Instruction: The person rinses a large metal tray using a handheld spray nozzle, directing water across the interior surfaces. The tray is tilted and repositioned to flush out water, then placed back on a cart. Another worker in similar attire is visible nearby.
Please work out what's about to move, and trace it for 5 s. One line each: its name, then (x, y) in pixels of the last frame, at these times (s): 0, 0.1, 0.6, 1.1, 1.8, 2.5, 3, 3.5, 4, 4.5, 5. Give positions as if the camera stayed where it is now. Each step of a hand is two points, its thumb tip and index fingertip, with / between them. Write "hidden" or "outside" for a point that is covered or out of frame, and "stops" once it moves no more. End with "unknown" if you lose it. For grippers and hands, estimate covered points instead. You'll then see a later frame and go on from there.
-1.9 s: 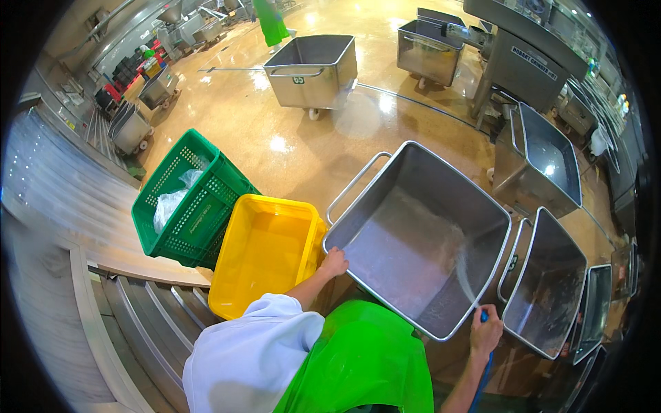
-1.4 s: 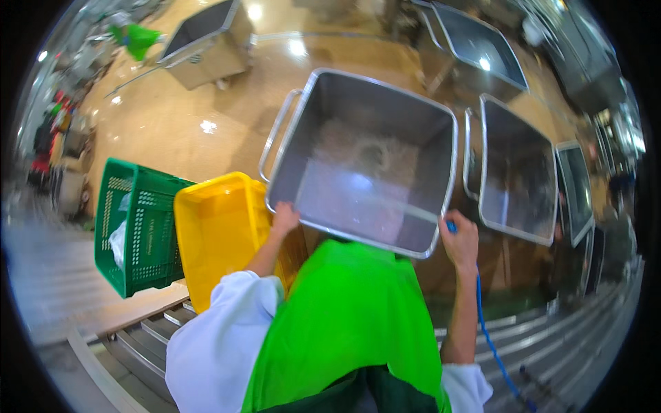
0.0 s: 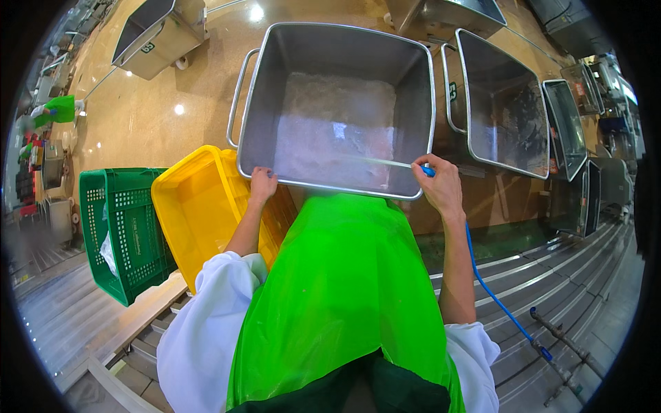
stainless steel wheeled bin: (337, 112) (337, 111) (338, 112) (338, 112) (339, 112) (341, 111) (345, 121) (352, 129) (355, 127) (343, 119) (349, 104)
blue hose with spray nozzle: (428, 170) (432, 172) (447, 165) (440, 172) (456, 159) (472, 233) (421, 260) (431, 269) (434, 274) (461, 272) (457, 266)
left hand: (275, 174)/(270, 170) (276, 175)/(271, 171) (278, 175)/(272, 171) (277, 174)/(272, 170) (277, 176)/(273, 172) (278, 177)/(277, 175) (339, 177)/(334, 180) (419, 195)/(398, 193) (409, 198)/(395, 199) (311, 214)/(301, 208) (381, 181)/(376, 162)
right hand: (419, 167)/(422, 166) (419, 168)/(423, 167) (435, 156)/(438, 154) (429, 162)/(432, 163) (449, 153)/(453, 153) (466, 223)/(468, 224) (414, 254)/(415, 253) (425, 261)/(425, 260) (429, 266)/(430, 264) (458, 260)/(458, 259) (453, 256)/(453, 255)

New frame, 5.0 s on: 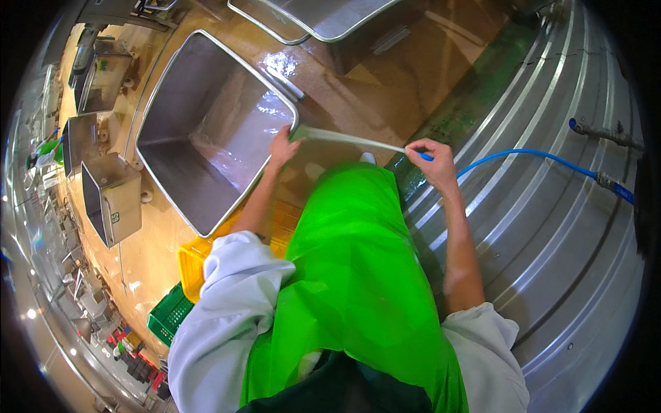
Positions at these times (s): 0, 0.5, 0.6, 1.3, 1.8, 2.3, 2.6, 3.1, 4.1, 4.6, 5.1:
stainless steel wheeled bin: (215, 129) (205, 121) (204, 122) (170, 137) (157, 161) (150, 155) (135, 154) (117, 129) (104, 89) stops
stainless steel wheeled bin numbered 53: (341, 19) (341, 19) (341, 19) (341, 19) (341, 19) (341, 19) (341, 19) (341, 19) (341, 19) outside outside
blue hose with spray nozzle: (424, 156) (401, 132) (402, 131) (432, 149) (437, 131) (400, 132) (388, 136) (385, 138) (382, 160) (405, 162) outside
left hand: (300, 143)/(286, 133) (290, 202)/(271, 188) (282, 213)/(264, 201) (319, 128)/(300, 125) (287, 186)/(272, 189) (259, 148)/(254, 154) (243, 159)/(237, 165) (200, 128)/(195, 132) (239, 66)/(224, 57) (323, 61)/(308, 47) (318, 98)/(311, 98)
right hand: (408, 150)/(409, 148) (384, 122)/(385, 119) (384, 125)/(385, 122) (415, 142)/(417, 140) (420, 122)/(422, 120) (391, 134)/(398, 133) (380, 138)/(386, 134) (379, 142)/(386, 137) (376, 162)/(385, 159) (396, 156)/(403, 156) outside

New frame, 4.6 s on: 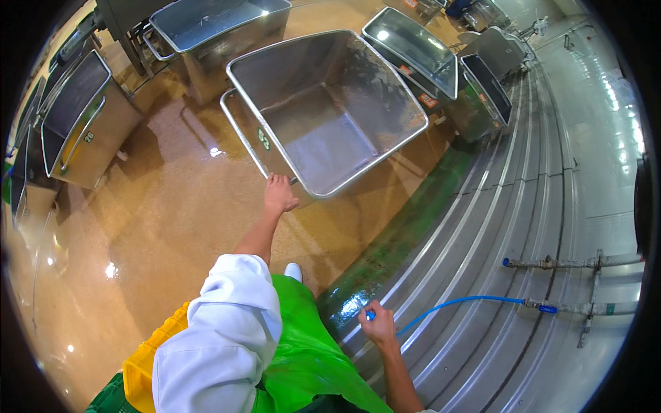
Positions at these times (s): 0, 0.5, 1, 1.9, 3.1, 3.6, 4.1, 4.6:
stainless steel wheeled bin numbered 53: (325, 112) (292, 138) (251, 179) (224, 203) (202, 212) (200, 215) (207, 216) (205, 219)
blue hose with spray nozzle: (371, 314) (439, 237) (372, 173) (317, 161) (294, 188) (298, 194) (308, 189) (305, 203)
left hand: (297, 201)/(284, 180) (286, 238)/(278, 236) (249, 292)/(242, 289) (169, 290)/(167, 283) (168, 299)/(152, 276) (180, 299)/(161, 276) (189, 299)/(169, 277) (191, 297)/(169, 276)
right hand: (364, 309)/(368, 308) (421, 217)/(427, 213) (353, 166)/(359, 161) (303, 164)/(314, 159) (283, 192)/(290, 186) (291, 196)/(296, 189) (300, 195)/(306, 189) (292, 208)/(301, 204)

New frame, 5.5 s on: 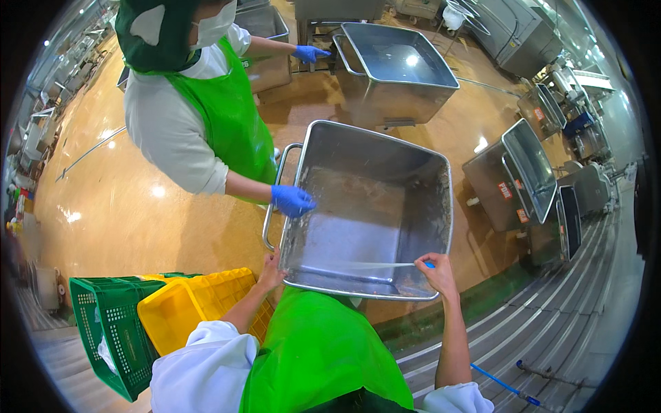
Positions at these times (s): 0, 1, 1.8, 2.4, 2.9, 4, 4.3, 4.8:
blue hose with spray nozzle: (428, 265) (399, 275) (395, 280) (383, 285) (390, 283) (408, 277) (420, 271) (430, 269)
left hand: (286, 272)/(276, 243) (282, 271)/(275, 241) (289, 271)/(278, 248) (334, 254)/(326, 252) (320, 254)/(320, 254) (351, 210)/(343, 208) (375, 207)/(364, 203) (396, 212)/(388, 208)
right hand: (417, 263)/(419, 261) (392, 274)/(393, 272) (388, 279)/(390, 276) (376, 283)/(376, 279) (380, 279)/(381, 277) (399, 270)/(401, 267) (413, 262)/(415, 260) (425, 259)/(427, 259)

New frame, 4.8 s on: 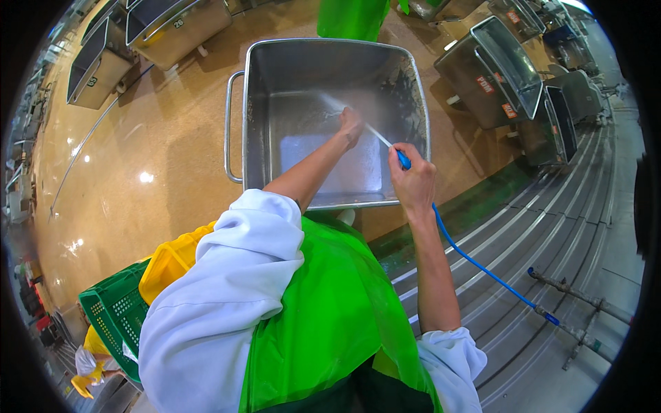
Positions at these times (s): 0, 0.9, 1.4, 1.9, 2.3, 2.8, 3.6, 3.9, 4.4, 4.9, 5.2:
blue hose with spray nozzle: (403, 159) (427, 151) (432, 150) (421, 160) (406, 160) (389, 165) (382, 191) (399, 191) (403, 191) (418, 181) (456, 179)
left hand: (360, 111)/(352, 110) (320, 135)/(309, 133) (260, 182)/(247, 164) (249, 201)/(237, 187) (250, 203)/(246, 191) stops
right hand: (393, 149)/(396, 148) (421, 143)/(424, 144) (427, 147)/(431, 146) (417, 160)/(421, 159) (396, 161)/(401, 160) (375, 165)/(380, 165) (363, 187)/(366, 183) (379, 182)/(382, 177) (386, 182)/(389, 179) (405, 171)/(407, 167) (447, 162)/(450, 159)

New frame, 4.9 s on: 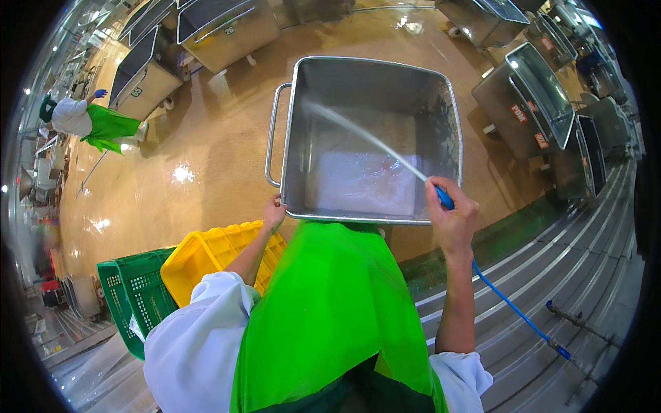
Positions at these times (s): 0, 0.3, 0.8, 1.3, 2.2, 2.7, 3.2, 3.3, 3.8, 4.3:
blue hose with spray nozzle: (443, 196) (479, 197) (515, 209) (490, 191) (456, 189) (449, 195) (433, 198) (434, 196) (427, 196) (407, 197)
right hand: (431, 185)/(434, 182) (471, 180)/(475, 177) (511, 191)/(513, 190) (482, 173)/(485, 169) (441, 176)/(444, 171) (433, 183)/(436, 178) (418, 193)/(420, 190) (418, 191)/(420, 187) (417, 186)/(420, 183) (393, 196)/(395, 194)

